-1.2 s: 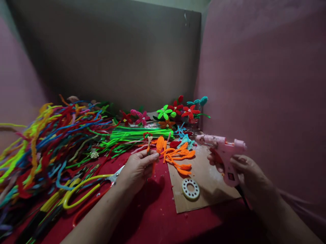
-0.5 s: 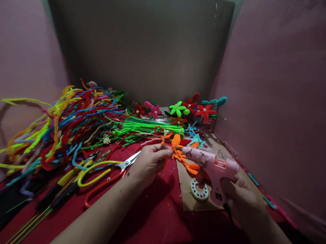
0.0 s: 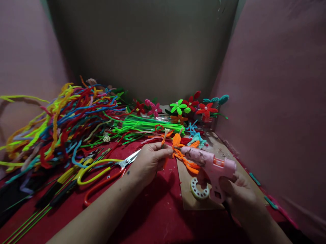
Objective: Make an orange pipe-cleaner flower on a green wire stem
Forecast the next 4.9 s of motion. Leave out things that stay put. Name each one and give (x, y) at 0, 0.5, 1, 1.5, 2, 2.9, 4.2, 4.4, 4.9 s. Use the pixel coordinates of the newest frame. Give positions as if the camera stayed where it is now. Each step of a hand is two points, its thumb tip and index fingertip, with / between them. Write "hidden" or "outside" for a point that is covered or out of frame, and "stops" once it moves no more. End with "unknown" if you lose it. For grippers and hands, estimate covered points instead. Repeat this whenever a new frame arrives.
pink hot glue gun: (213, 168) (213, 167) (213, 170) (218, 166) (230, 161) (256, 173) stops
orange pipe-cleaner petal: (176, 143) (176, 143) (176, 144) (176, 144) (176, 141) (192, 156) (195, 153) stops
small white stamen bunch: (166, 134) (166, 135) (166, 135) (167, 135) (165, 135) (176, 142) (188, 147) (190, 148) (192, 149)
left hand: (175, 150)/(172, 153) (175, 151)/(172, 153) (175, 151)/(173, 153) (175, 151)/(172, 154) (175, 150)/(171, 152) (184, 162)/(183, 166) (183, 153)/(183, 160) (185, 154)/(185, 162) (187, 156)/(186, 165)
right hand: (221, 180)/(203, 169) (220, 178)/(205, 169) (220, 182)/(206, 172) (222, 180)/(210, 169) (236, 168)/(232, 158) (190, 161)/(191, 153) (200, 153)/(196, 153) stops

